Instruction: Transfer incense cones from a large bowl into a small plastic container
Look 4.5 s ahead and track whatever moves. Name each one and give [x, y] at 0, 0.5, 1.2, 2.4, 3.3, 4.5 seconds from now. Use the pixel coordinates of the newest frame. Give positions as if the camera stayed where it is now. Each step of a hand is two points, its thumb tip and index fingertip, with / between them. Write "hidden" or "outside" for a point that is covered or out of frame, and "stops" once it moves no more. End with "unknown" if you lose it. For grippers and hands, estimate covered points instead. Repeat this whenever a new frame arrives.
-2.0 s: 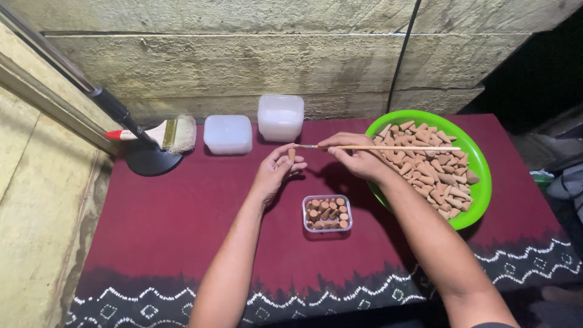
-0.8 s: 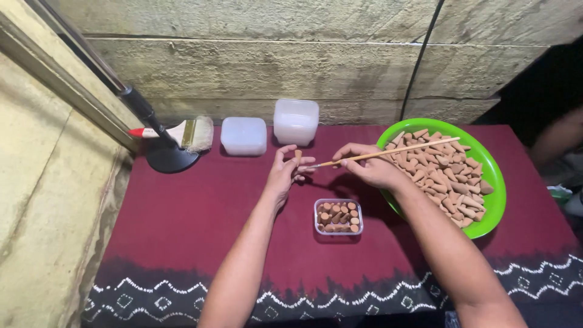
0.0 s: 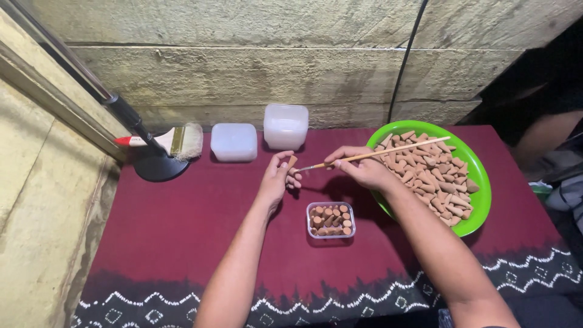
thin long wooden paintbrush: [372, 155] [375, 152] [380, 147] [378, 143] stops
right hand: [335, 162]/[324, 161] [337, 156]/[327, 153] [341, 150]/[332, 150] [341, 148]/[332, 149] [343, 149]/[334, 150] [345, 147]/[337, 148]

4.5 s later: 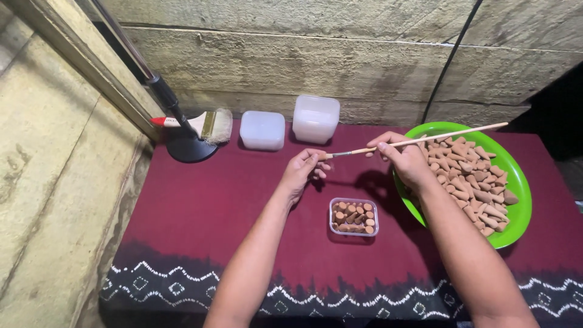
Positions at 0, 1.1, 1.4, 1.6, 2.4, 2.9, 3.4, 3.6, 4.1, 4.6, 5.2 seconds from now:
thin long wooden paintbrush: [414, 141] [417, 145] [414, 144] [420, 144] [416, 147] [415, 148] [414, 161] [414, 160] [414, 160] [416, 158] [414, 153]
left hand: [317, 154]/[325, 153] [318, 154]/[325, 154] [317, 153]/[326, 155] [315, 153]/[323, 155] [325, 157]/[323, 147] [322, 161]/[327, 148] [316, 156]/[325, 149] [318, 154]/[325, 146] [323, 160]/[322, 149] stops
right hand: [375, 143]/[366, 144] [374, 146]/[364, 147] [371, 147]/[362, 147] [375, 144]/[366, 143] [364, 152]/[360, 148] [364, 151]/[358, 147] [360, 157]/[355, 154] [360, 158]/[354, 157] [361, 157]/[356, 156] [364, 150]/[358, 148] [364, 153]/[357, 150]

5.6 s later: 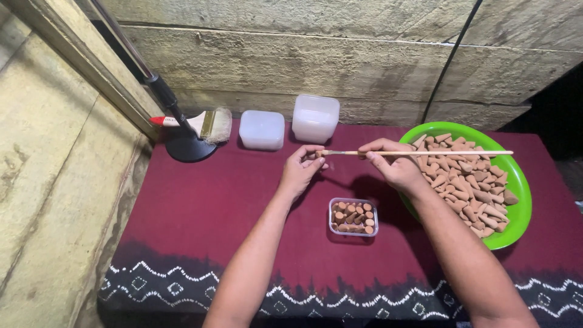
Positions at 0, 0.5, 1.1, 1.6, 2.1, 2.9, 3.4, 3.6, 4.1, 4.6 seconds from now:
thin long wooden paintbrush: [416, 153] [414, 160] [412, 149] [361, 150] [354, 155] [346, 156] stops
brown incense cone: [320, 153] [322, 153] [311, 145] [275, 136] [299, 143] [296, 139] [317, 166] [363, 176] [450, 180] [462, 181]
left hand: [324, 160]/[323, 147] [325, 159]/[322, 147] [312, 152]/[309, 141] [274, 141]/[271, 134] [303, 150]/[297, 139] [296, 145]/[295, 135] [315, 172]/[316, 168] [364, 182]/[362, 175] [451, 180]/[449, 173] [461, 185]/[464, 171]
right hand: [367, 152]/[358, 149] [362, 156]/[355, 155] [371, 144]/[371, 144] [370, 155]/[375, 153] [377, 146]/[379, 145] [454, 200]/[449, 192] [417, 190]/[417, 190] [425, 185]/[432, 180] [480, 199]/[479, 183] [475, 200]/[483, 183]

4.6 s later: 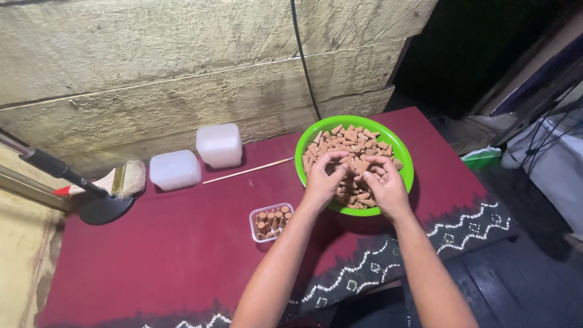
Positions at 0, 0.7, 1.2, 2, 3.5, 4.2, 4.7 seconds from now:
brown incense cone: [347, 162] [351, 170] [353, 171] [352, 172] [262, 180] [268, 220] [269, 221]
left hand: [347, 166]/[347, 153] [349, 170]/[353, 157] [352, 171]/[355, 159] [352, 172]/[356, 161] [259, 182]/[260, 170] [265, 225]/[269, 215] [266, 229]/[270, 219]

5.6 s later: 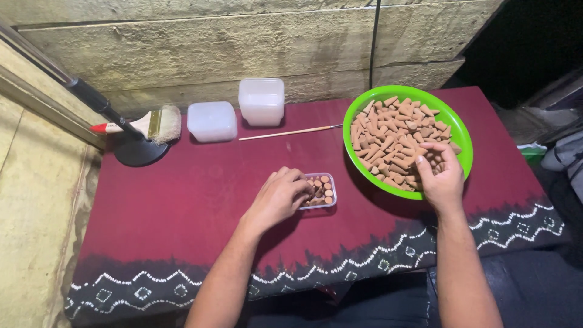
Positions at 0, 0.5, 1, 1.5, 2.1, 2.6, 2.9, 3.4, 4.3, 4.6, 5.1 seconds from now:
thin long wooden paintbrush: [291, 132] [291, 132] [291, 132] [291, 132] [291, 132] [305, 135] [304, 126] [317, 157] [327, 186] [321, 188] [317, 190]
brown incense cone: [421, 152] [421, 153] [421, 153] [415, 148] [272, 140] [244, 132] [211, 129] [278, 142] [285, 147] stops
left hand: [305, 199]/[308, 195] [304, 182]/[299, 183] [279, 166]/[279, 167] [260, 148]/[257, 158] [273, 145]/[273, 131] [243, 138]/[241, 124] [209, 134]/[200, 115] [274, 145]/[277, 131] [280, 150]/[285, 136] stops
right hand: [418, 162]/[421, 147] [417, 163]/[421, 148] [422, 160]/[425, 147] [412, 155]/[417, 141] [281, 138]/[276, 126] [311, 126]/[314, 127] [308, 135]/[307, 127] [288, 155]/[289, 152] [283, 153]/[280, 150] [286, 158]/[283, 154] [289, 165]/[285, 162]

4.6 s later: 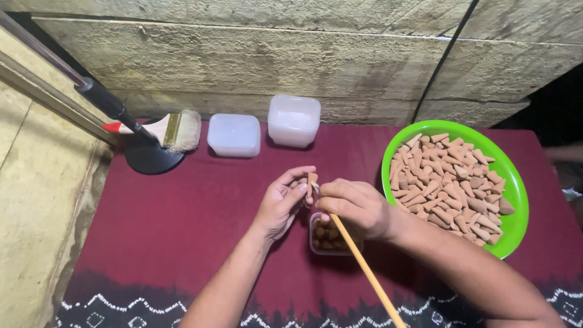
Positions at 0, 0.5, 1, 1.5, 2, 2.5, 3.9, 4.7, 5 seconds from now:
thin long wooden paintbrush: [359, 258] [354, 258] [355, 259] [358, 259] [343, 265] [347, 260] [356, 255] [358, 257] [349, 258]
right hand: [322, 214]/[318, 206] [323, 224]/[318, 215] [323, 221]/[317, 214] [326, 222]/[322, 214] [320, 229]/[316, 222] [319, 221]/[316, 216] [320, 214]/[320, 211] [324, 217]/[322, 212] [318, 216]/[319, 212]

